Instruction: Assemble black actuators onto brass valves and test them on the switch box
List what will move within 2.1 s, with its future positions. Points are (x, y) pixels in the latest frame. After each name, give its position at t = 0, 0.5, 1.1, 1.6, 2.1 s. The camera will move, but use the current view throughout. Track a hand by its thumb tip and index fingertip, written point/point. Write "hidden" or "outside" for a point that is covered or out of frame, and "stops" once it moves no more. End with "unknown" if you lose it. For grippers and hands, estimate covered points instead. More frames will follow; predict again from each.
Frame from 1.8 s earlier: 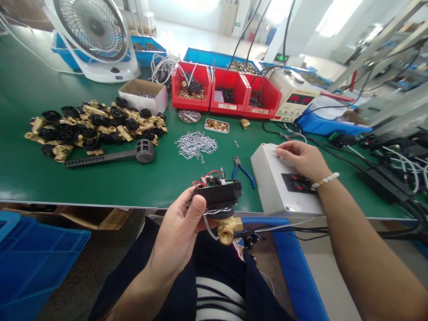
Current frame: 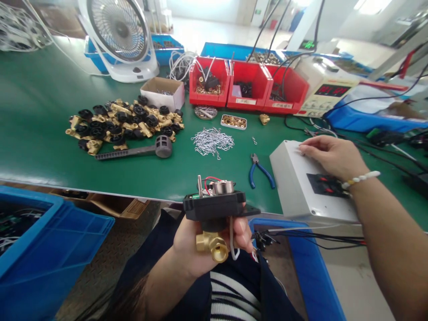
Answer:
black actuator with brass valve: (216, 214) (222, 217) (227, 217) (246, 214) (251, 212)
left hand: (224, 200)/(244, 205) (224, 200)/(251, 206) (226, 204)/(255, 210) (231, 191)/(260, 194) (244, 200)/(245, 189)

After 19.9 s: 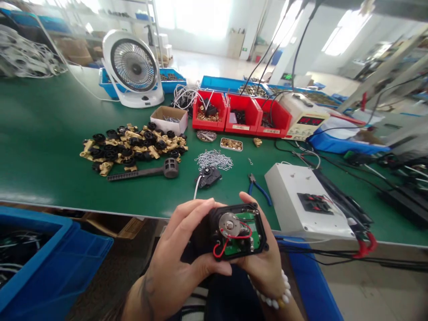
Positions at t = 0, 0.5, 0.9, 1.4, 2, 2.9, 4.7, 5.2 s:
black actuator with brass valve: (234, 233) (263, 254) (266, 255) (258, 254) (254, 254) (246, 259) hidden hidden
left hand: (225, 263)/(212, 205) (251, 279)/(239, 218) (251, 278)/(244, 221) (253, 286)/(238, 220) (247, 281)/(238, 252) (237, 277)/(226, 287) unknown
right hand: (228, 262)/(240, 196) (252, 284)/(273, 217) (249, 274)/(273, 216) (248, 289)/(266, 219) (265, 274)/(244, 233) (259, 294)/(240, 237) unknown

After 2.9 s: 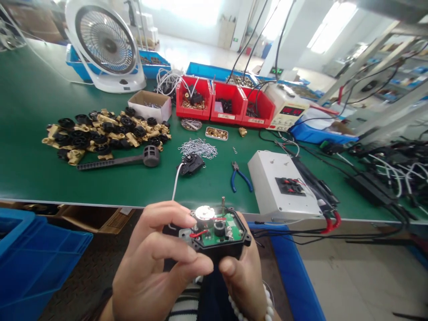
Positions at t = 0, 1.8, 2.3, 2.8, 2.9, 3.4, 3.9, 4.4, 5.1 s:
black actuator with white lead: (191, 165) (191, 165) (191, 165) (191, 165) (191, 165) (191, 165) (191, 165) (191, 165) (197, 177)
white test cable with black connector: hidden hidden hidden hidden hidden (318, 259) (331, 241) (306, 234) (285, 228)

